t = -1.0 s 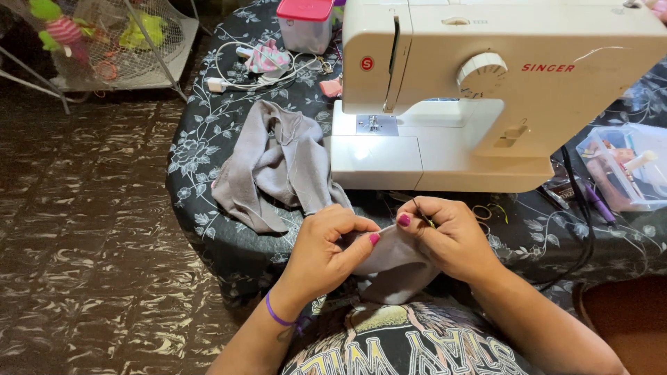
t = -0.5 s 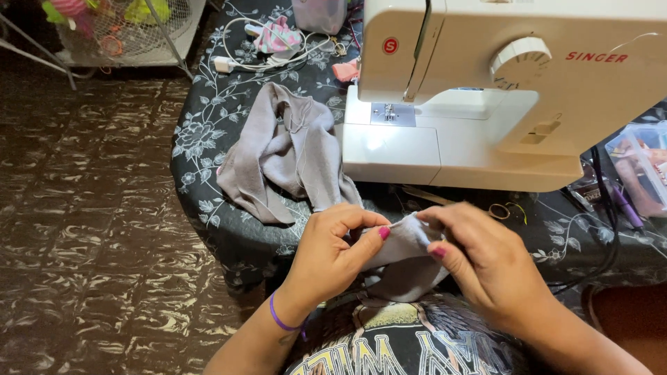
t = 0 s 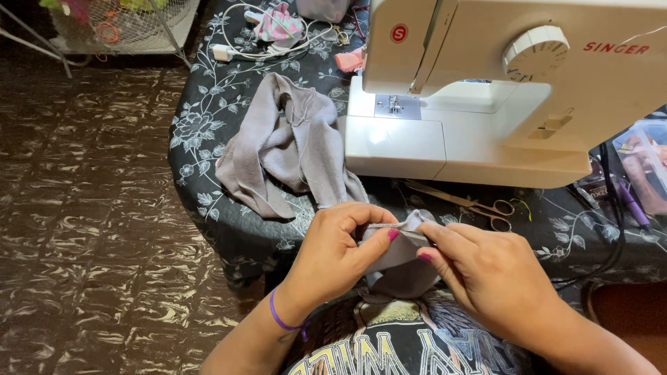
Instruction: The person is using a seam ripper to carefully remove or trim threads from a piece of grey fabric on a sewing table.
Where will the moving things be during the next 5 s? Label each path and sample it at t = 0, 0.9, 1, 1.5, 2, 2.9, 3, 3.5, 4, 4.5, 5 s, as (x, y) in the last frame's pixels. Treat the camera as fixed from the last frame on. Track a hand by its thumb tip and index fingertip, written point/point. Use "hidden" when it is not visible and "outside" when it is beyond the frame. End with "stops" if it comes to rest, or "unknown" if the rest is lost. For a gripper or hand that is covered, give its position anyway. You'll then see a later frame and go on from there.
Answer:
grey fabric garment: (398, 260) (409, 259) (412, 259) (425, 253) (451, 247) (453, 247) (452, 247) (450, 249) (447, 250) (450, 259) (444, 258)
small yellow-green thread snips: (423, 239) (427, 234) (429, 234) (443, 230) (470, 220) (476, 219) (475, 218) (475, 220) (473, 220) (470, 236) (458, 234)
left hand: (390, 231)/(396, 229) (403, 229)/(405, 227) (405, 230)/(407, 227) (420, 226)/(422, 225) (454, 214)/(450, 217) (455, 216)/(453, 215) (453, 216)/(453, 216) (453, 216)/(453, 215) (451, 218)/(450, 220) (467, 229)/(455, 225) (448, 230)/(443, 232)
right hand: (423, 256)/(420, 228) (427, 248)/(425, 223) (432, 248)/(428, 223) (446, 243)/(440, 224) (472, 231)/(466, 215) (479, 228)/(469, 213) (478, 226)/(466, 212) (475, 231)/(470, 214) (475, 229)/(467, 215) (470, 235)/(464, 210) (455, 228)/(462, 216)

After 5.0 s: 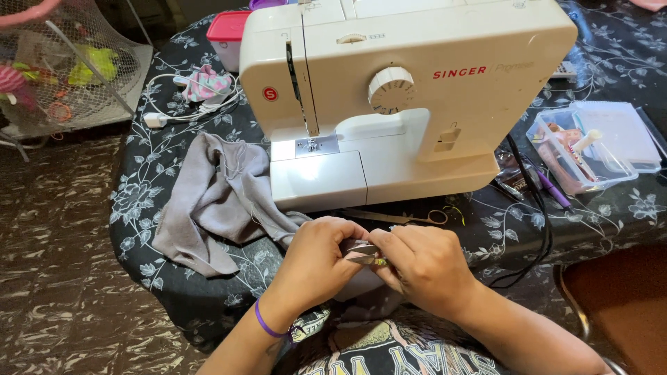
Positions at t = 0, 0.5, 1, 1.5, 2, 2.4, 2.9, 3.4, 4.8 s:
small yellow-green thread snips: (373, 257) (375, 249) (398, 229) (410, 253) (387, 250) (385, 249) (383, 247) stops
left hand: (364, 255)/(363, 257) (365, 256)/(350, 259) (362, 250)/(369, 247) (359, 246)/(367, 242) (358, 247)/(367, 246) (359, 247)/(366, 244) stops
right hand: (370, 252)/(374, 239) (375, 256)/(377, 238) (382, 237)/(387, 252) (393, 257)/(390, 237) (385, 260)/(386, 244) (383, 260)/(383, 243) stops

